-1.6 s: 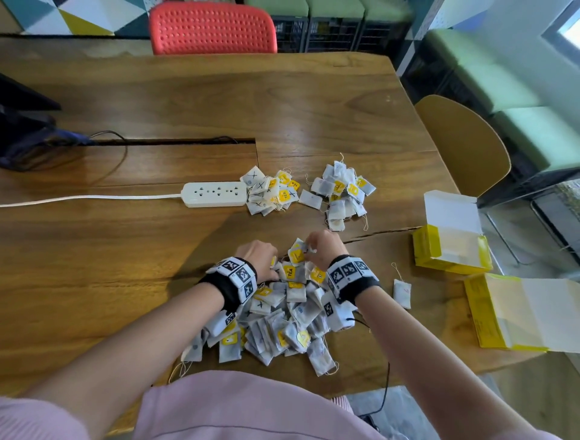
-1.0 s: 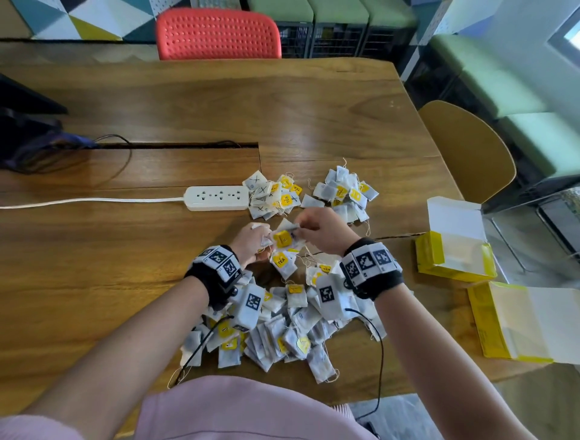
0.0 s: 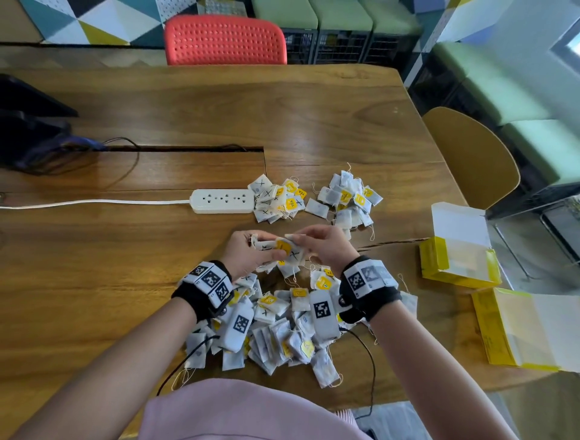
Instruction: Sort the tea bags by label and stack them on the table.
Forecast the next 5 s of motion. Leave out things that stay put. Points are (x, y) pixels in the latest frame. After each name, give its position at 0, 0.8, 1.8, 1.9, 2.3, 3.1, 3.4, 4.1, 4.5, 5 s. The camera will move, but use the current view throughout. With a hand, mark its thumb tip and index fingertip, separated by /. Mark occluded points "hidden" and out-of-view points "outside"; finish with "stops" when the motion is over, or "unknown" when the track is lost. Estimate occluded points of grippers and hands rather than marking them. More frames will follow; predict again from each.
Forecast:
bunch of white tea bags: (268, 245) (236, 244) (230, 244) (235, 249) (208, 245) (231, 251) (237, 242) (234, 243) (264, 196) (255, 209)
left hand: (287, 256)/(281, 243) (240, 244)/(242, 240) (232, 241)/(239, 241) (230, 224)/(248, 237) (216, 240)/(216, 238) (229, 238)/(241, 249) (232, 243)/(245, 242) (235, 239)/(236, 228) (269, 200)/(258, 188) (243, 270)/(245, 255)
right hand: (294, 236)/(294, 239) (290, 241)/(289, 234) (246, 242)/(247, 235) (242, 238)/(252, 232) (250, 247)/(253, 234) (230, 260)/(244, 235) (234, 256)/(241, 241) (266, 201)/(279, 190) (288, 220)/(299, 208) (301, 271)/(303, 267)

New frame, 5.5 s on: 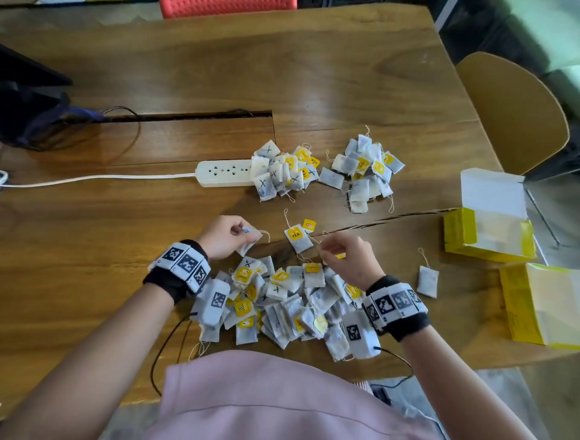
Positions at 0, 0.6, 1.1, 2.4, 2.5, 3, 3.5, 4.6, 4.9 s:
stack of white tea bags: hidden (230, 263) (249, 258) (192, 263) (184, 262) (161, 259) (189, 262) (173, 257) (183, 260)
tea bag with yellow tag: hidden hidden (277, 251) (201, 262) (192, 258) (169, 255) (197, 259) hidden hidden
X-marked tea bag: hidden hidden hidden (199, 296) (199, 296) (206, 302) (223, 265) (178, 255) hidden
white tea bag: hidden hidden hidden hidden hidden hidden (204, 303) (211, 314) (213, 267)
left hand: (257, 235)/(253, 237) (230, 248)/(244, 252) (245, 234)/(263, 247) (207, 260)/(208, 253) (192, 256)/(193, 252) (169, 251)/(169, 252) (197, 256)/(198, 254) (181, 251)/(182, 248) (190, 254)/(191, 250)
right hand: (322, 252)/(321, 248) (275, 288)/(279, 287) (280, 247)/(279, 251) (207, 260)/(211, 255) (214, 260)/(213, 252) (214, 313)/(202, 299) (221, 263)/(222, 258) (214, 304)/(209, 299) (218, 268)/(221, 259)

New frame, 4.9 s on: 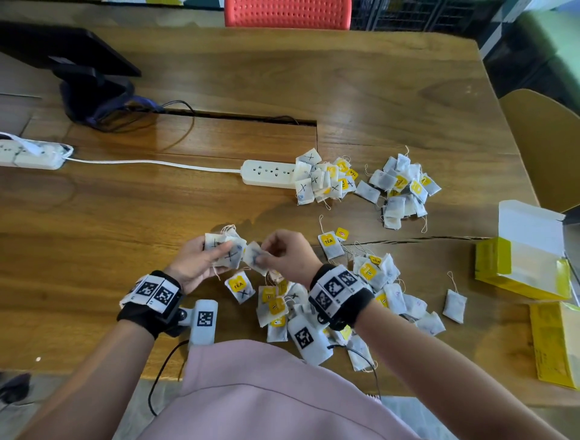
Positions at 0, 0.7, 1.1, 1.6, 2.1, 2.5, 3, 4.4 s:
stack of white tea bags: (224, 249) (273, 227) (325, 173) (331, 205) (312, 216) (312, 216) (312, 216) hidden
pile of X-marked tea bags: (326, 178) (326, 178) (326, 178) (337, 188) (324, 200) (324, 200) (324, 200) (334, 195)
white tea bag: (256, 258) (282, 229) hidden hidden hidden hidden hidden hidden
left hand: (232, 244)/(233, 241) (280, 230)/(276, 221) (325, 176)/(326, 164) (335, 208)/(334, 184) (299, 233)/(303, 229) (314, 291)/(329, 275) (319, 265)/(320, 258) (321, 217)/(317, 202)
right hand: (257, 261)/(263, 253) (300, 245)/(299, 242) (362, 267)/(360, 265) (372, 272)/(370, 271) (380, 278)/(381, 276) (351, 296)/(352, 273) (362, 273)/(363, 280) (430, 259)/(433, 258)

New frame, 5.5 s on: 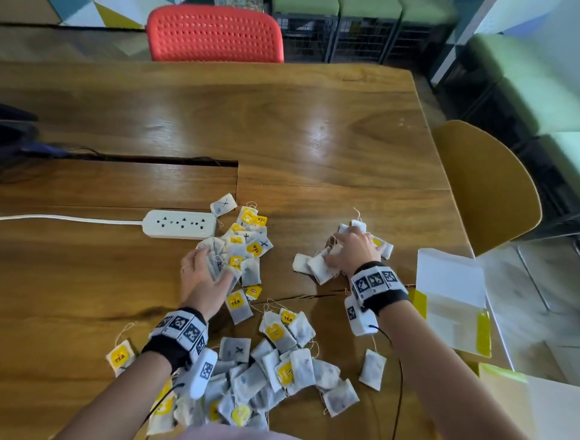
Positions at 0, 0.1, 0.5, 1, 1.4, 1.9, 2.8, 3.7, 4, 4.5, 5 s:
pile of X-marked tea bags: (240, 243) (242, 243) (270, 242) (267, 246) (267, 245) (264, 250) stops
pile of white tea bags: (353, 249) (355, 251) (367, 256) (366, 263) (369, 280) (372, 290) stops
left hand: (230, 268)/(208, 248) (237, 270)/(211, 247) (260, 257)/(245, 230) (261, 222)/(253, 208) (240, 226)/(238, 211) (251, 330)/(264, 301) (263, 321)/(270, 303) (281, 323)/(292, 325) (258, 317)/(272, 306) (259, 295)/(264, 289) (297, 262)/(326, 273)
right hand: (328, 253)/(331, 236) (309, 260)/(317, 233) (331, 268)/(326, 258) (332, 262)/(340, 241) (344, 273)/(354, 252) (304, 344)/(312, 328) (317, 327)/(323, 330) (300, 310)/(296, 303) (323, 339)/(322, 331) (261, 381)/(258, 363) (315, 298)/(328, 305)

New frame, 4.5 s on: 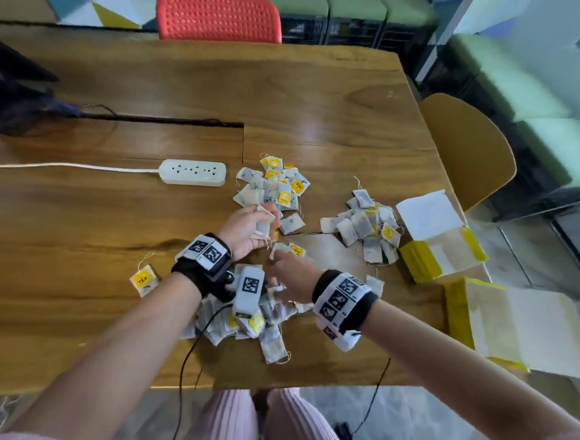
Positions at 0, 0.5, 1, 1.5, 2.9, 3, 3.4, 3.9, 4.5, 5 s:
white tea bag with string: (374, 286) (374, 286) (374, 286) (374, 286) hidden hidden (351, 270) (373, 252) hidden hidden
white tea bag: hidden hidden hidden hidden (342, 295) (349, 282) (338, 281) (346, 285) stops
tea bag with yellow tag: (347, 315) (347, 315) (347, 315) (347, 315) (347, 315) (350, 311) (331, 319) stops
white tea bag: hidden hidden hidden hidden hidden hidden (305, 261) (302, 254) (350, 244) (375, 248)
left hand: (272, 217)/(277, 210) (307, 179)/(331, 194) (295, 197)/(295, 192) (282, 197)/(288, 184) (321, 281)/(314, 279) (315, 273)/(305, 274) (302, 258)/(296, 260) (300, 252)/(298, 253) (340, 242)/(340, 240) (319, 291)/(325, 267)
right hand: (274, 295)/(270, 283) (324, 201)/(336, 203) (312, 211)/(312, 207) (313, 207)/(311, 207) (344, 302)/(348, 300) (346, 297)/(352, 293) (347, 282)/(342, 271) (375, 246)/(366, 255) (350, 247)/(350, 250) (351, 275)/(350, 266)

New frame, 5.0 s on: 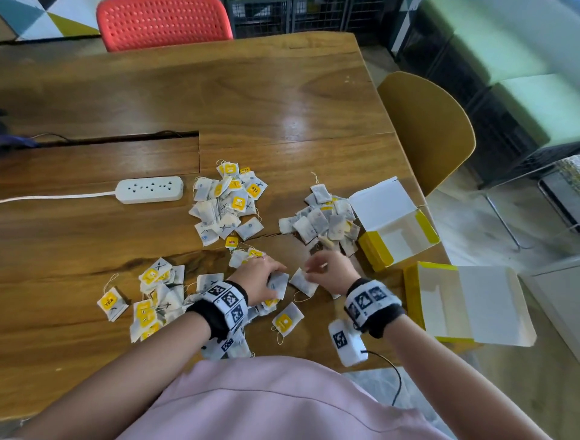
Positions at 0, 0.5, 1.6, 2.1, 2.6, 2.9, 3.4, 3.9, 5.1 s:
white tea bag: (304, 282) (318, 247) hidden hidden hidden hidden hidden hidden hidden
tea bag with yellow tag: (287, 319) (287, 319) (274, 272) (314, 241) hidden hidden hidden hidden hidden
tea bag with yellow tag: hidden hidden (238, 266) (233, 258) (244, 237) (266, 247) (263, 247) (309, 242) hidden
tea bag with yellow tag: hidden hidden (258, 293) (258, 293) (258, 293) (258, 293) (258, 293) (258, 293) (287, 256)
tea bag with yellow tag: hidden hidden hidden hidden hidden hidden hidden (237, 267) (215, 271)
left hand: (277, 291)/(284, 267) (268, 280)/(270, 272) (245, 258)/(245, 253) (232, 251)/(253, 246) (248, 242)/(255, 235) (260, 251)/(266, 254) (258, 241)/(260, 237) (242, 271)/(242, 258) (223, 262)/(239, 245)
right hand: (307, 273)/(307, 264) (317, 245)/(321, 237) (283, 279)/(281, 260) (316, 247)/(326, 226) (314, 264)/(316, 247) (284, 242)/(280, 251) (268, 257)/(272, 248) (271, 289)/(272, 279) (291, 232)/(259, 257)

